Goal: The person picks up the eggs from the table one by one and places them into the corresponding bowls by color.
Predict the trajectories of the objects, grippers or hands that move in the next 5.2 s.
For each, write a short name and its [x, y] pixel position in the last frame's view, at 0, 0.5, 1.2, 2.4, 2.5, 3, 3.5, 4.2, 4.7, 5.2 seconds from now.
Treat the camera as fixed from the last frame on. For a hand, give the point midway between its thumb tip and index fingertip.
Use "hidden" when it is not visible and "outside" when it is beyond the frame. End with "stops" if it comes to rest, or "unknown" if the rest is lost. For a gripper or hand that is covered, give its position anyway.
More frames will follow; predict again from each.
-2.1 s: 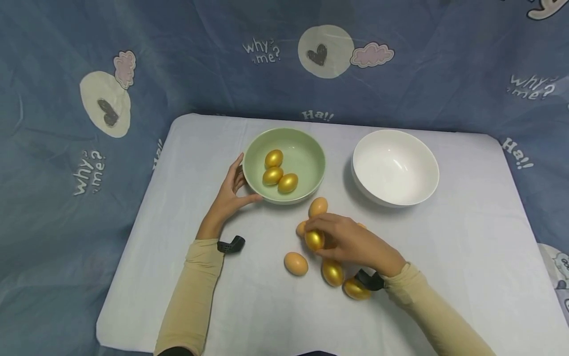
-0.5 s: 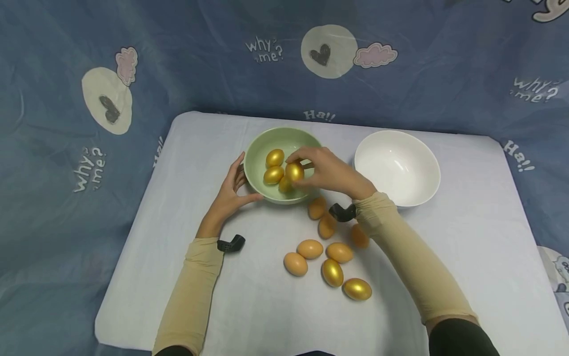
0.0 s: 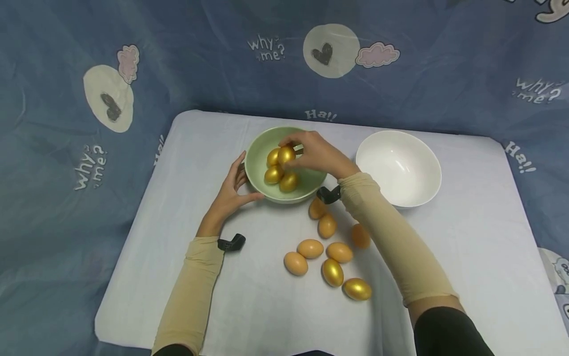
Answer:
right hand: [273, 157] [274, 155] [274, 156] [283, 191] [285, 196] [302, 235] [310, 263] [318, 274] [316, 273] [318, 269]

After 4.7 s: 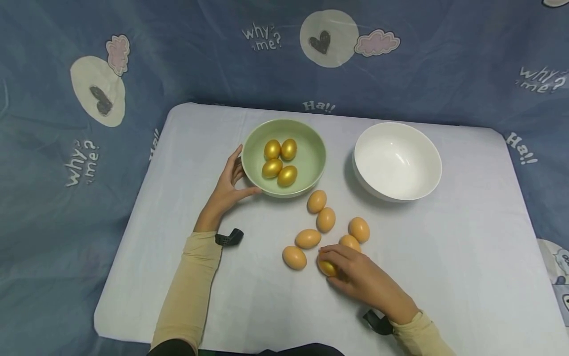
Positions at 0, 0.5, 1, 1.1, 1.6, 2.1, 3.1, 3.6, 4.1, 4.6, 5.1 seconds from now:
golden egg: [328, 265] [330, 261] [329, 242] [329, 236] [317, 204] [293, 173] [258, 147] [257, 153] [261, 154] [264, 158] [264, 158]
right hand: [315, 267] [316, 264] [317, 246] [317, 240] [305, 207] [280, 178] [245, 151] [245, 155] [249, 156] [252, 156] [264, 171]

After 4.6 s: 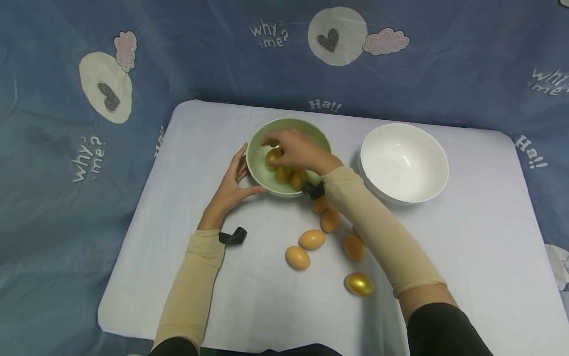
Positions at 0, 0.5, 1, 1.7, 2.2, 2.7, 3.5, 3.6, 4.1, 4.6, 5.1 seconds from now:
golden egg: [359, 284] [359, 284] [359, 284] [359, 284] [359, 284] [359, 284] [360, 284] [360, 283] [355, 275] [347, 257] [336, 230]
right hand: [258, 155] [269, 170] [293, 201] [322, 240] [341, 263] [345, 279] [344, 284] [343, 283] [338, 276] [333, 260] [323, 233]

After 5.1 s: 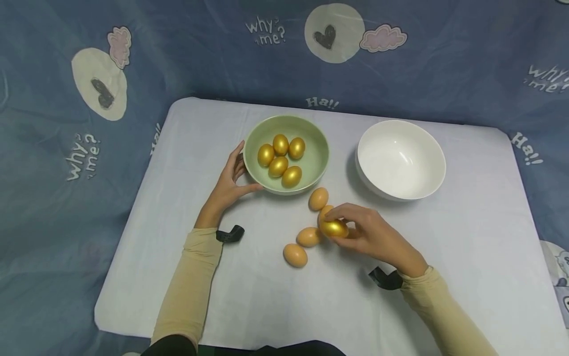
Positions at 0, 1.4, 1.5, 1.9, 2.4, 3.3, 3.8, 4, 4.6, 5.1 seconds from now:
golden egg: [333, 227] [297, 158] [295, 155] [288, 151] [288, 155] [292, 159] stops
right hand: [320, 231] [282, 159] [280, 157] [274, 152] [274, 151] [276, 152] [289, 169] [295, 182] [313, 222] [372, 222]

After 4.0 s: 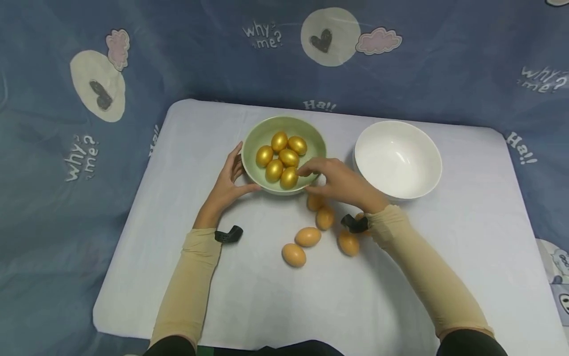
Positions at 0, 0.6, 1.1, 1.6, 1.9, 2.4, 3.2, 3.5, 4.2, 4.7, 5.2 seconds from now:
brown egg: [293, 255] [293, 255] [293, 255] [293, 255] [293, 255] [296, 260] [303, 256] [311, 246] [341, 206] [369, 187] [399, 167]
left hand: [244, 165] [243, 167] [245, 196] [281, 239] [291, 256] [301, 261] [309, 255] [316, 246] [343, 207] [369, 187] [398, 167]
right hand: [292, 183] [311, 223] [369, 222] [422, 193] [427, 177] [424, 165] stops

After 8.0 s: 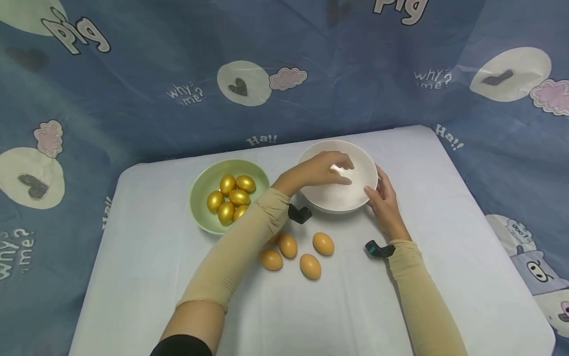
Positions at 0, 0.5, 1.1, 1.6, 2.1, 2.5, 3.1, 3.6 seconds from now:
left hand: [343, 176] [322, 200] [309, 250] [315, 266] [314, 272] [313, 270] [319, 279] [322, 274]

